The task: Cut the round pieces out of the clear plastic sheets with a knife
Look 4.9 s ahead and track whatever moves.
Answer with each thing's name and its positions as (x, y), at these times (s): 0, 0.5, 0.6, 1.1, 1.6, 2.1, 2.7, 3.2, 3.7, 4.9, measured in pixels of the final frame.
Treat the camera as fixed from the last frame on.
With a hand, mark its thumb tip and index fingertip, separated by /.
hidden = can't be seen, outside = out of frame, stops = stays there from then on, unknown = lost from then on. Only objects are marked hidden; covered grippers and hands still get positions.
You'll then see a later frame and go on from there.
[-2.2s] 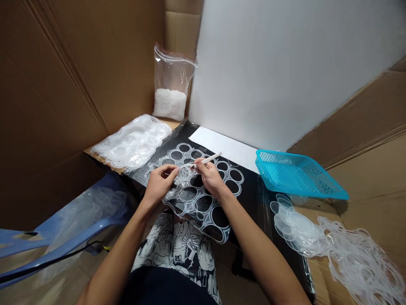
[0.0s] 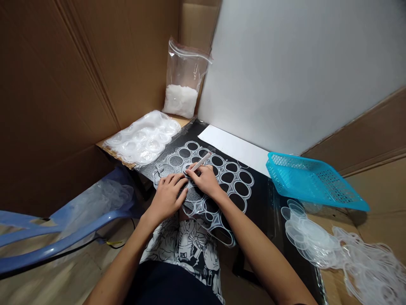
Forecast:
slim white craft knife: (200, 162) (200, 163) (200, 165) (194, 163) (199, 162) (216, 151) (195, 140) (183, 157) (181, 162) (182, 158)
left hand: (186, 188)/(190, 182) (186, 188)/(191, 182) (186, 188)/(191, 181) (186, 189)/(190, 181) (191, 190)/(193, 179) (188, 198)/(189, 186) (172, 182)/(174, 177) (169, 185)/(171, 175) (170, 185)/(172, 174) (172, 184)/(172, 170)
right hand: (186, 170)/(186, 174) (186, 170)/(186, 174) (186, 171)/(185, 174) (187, 166)/(186, 169) (188, 169)/(187, 171) (205, 152)/(200, 153) (182, 150)/(179, 153) (169, 167)/(169, 169) stops

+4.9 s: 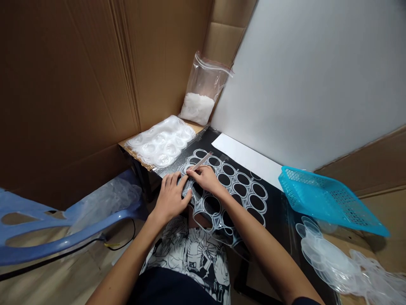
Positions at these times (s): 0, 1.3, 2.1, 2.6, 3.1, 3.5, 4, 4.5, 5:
slim white craft knife: (200, 164) (209, 155) (202, 160) (202, 159) (198, 165) (213, 142) (253, 125) (225, 135) (276, 163)
small clear plastic rings: hidden hidden hidden hidden hidden (202, 151) (235, 143) (208, 150) (209, 149)
left hand: (189, 188)/(189, 175) (190, 183)/(194, 178) (191, 186)/(195, 178) (190, 186)/(194, 179) (191, 186)/(195, 177) (190, 186)/(193, 178) (189, 174)/(192, 171) (189, 164)/(187, 166) (201, 142)/(199, 143)
right hand: (188, 170)/(186, 173) (194, 161)/(193, 166) (190, 167)/(188, 170) (190, 167)/(189, 170) (189, 168)/(188, 169) (204, 145)/(203, 148) (237, 134)/(234, 139) (216, 139)/(215, 145) (261, 156)/(254, 155)

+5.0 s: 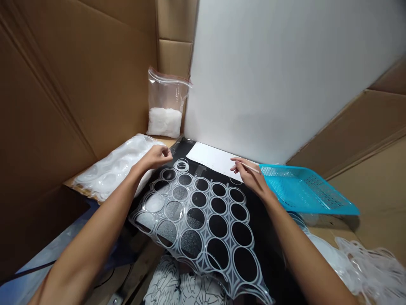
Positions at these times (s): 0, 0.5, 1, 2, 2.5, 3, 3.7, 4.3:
slim white craft knife: (249, 167) (242, 192) (244, 192) (245, 192) (245, 193) (243, 194) (245, 193) (288, 195)
left hand: (171, 160)/(170, 161) (180, 170)/(184, 165) (182, 171)/(187, 164) (180, 164)/(182, 161) (179, 167)/(180, 165) stops
right hand: (234, 163)/(228, 162) (236, 184)/(234, 183) (236, 184)/(233, 182) (236, 184)/(233, 183) (237, 184)/(233, 183) (238, 184)/(233, 182) (236, 181)/(230, 178) (279, 192)/(275, 191)

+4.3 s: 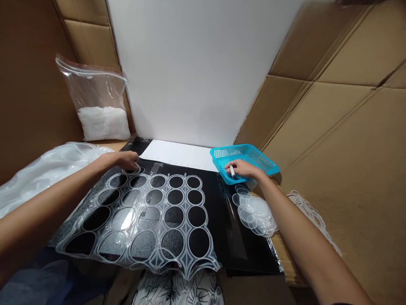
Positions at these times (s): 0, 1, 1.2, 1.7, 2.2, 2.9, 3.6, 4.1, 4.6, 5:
slim white craft knife: (232, 170) (236, 165) (230, 160) (185, 190) (196, 201) hidden hidden hidden hidden hidden
small clear plastic rings: (132, 169) (165, 172) (168, 172) (156, 184) (139, 156) (85, 73) (93, 89) (96, 96) hidden hidden
zip bag of white plastic pieces: (99, 103) (99, 103) (99, 103) (99, 103) (99, 103) (97, 106) (97, 108) (98, 112) (96, 110) (99, 104)
left hand: (135, 170)/(131, 167) (170, 161)/(174, 161) (172, 157)/(177, 163) (159, 180)/(163, 175) (137, 164)/(138, 153) (71, 81)/(85, 74) (67, 79)/(76, 81) (69, 74)/(75, 76) (69, 74)/(75, 75) (48, 86)/(50, 75)
right hand: (228, 170)/(225, 170) (234, 167)/(231, 164) (223, 159)/(218, 156) (178, 179)/(177, 178) (126, 179)/(129, 158) (86, 68)/(95, 76) unknown

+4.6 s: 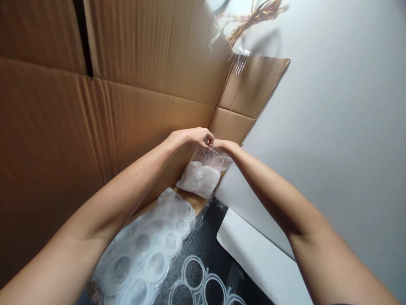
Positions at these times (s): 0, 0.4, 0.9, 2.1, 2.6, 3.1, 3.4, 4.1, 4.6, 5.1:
slim white craft knife: hidden hidden outside outside (218, 301) (213, 302) outside outside outside (231, 303)
clear plastic sheet with round holes: (204, 287) (204, 287) outside outside outside outside outside outside outside outside
left hand: (207, 150)/(209, 150) (206, 182)/(211, 171) outside outside outside outside outside outside outside outside
right hand: (203, 151)/(204, 154) (238, 209)/(228, 204) outside outside outside outside outside outside outside outside/(215, 295)

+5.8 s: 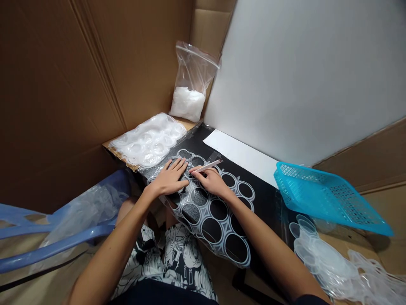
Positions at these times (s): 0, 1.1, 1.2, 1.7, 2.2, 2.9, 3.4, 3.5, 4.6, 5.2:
slim white craft knife: (207, 166) (235, 137) (232, 134) (198, 165) (210, 159) (282, 168) (248, 153) (238, 150) (223, 169) (251, 144)
clear plastic sheet with round holes: (204, 200) (204, 194) (202, 191) (196, 192) (194, 190) (196, 187) (196, 184) (196, 183) (194, 185) (197, 187)
left hand: (189, 181)/(189, 164) (200, 178)/(194, 156) (199, 171)/(196, 152) (176, 186)/(178, 174) (171, 183)/(173, 169) (185, 201)/(189, 188) (198, 201)/(201, 187) (199, 195)/(203, 185) (208, 199)/(210, 185) (208, 199)/(210, 185)
right hand: (193, 172)/(188, 174) (224, 137)/(222, 140) (223, 138)/(221, 140) (183, 173)/(181, 175) (195, 163)/(193, 164) (261, 175)/(256, 176) (235, 161)/(231, 162) (225, 157)/(220, 157) (214, 168)/(209, 168) (239, 148)/(235, 148)

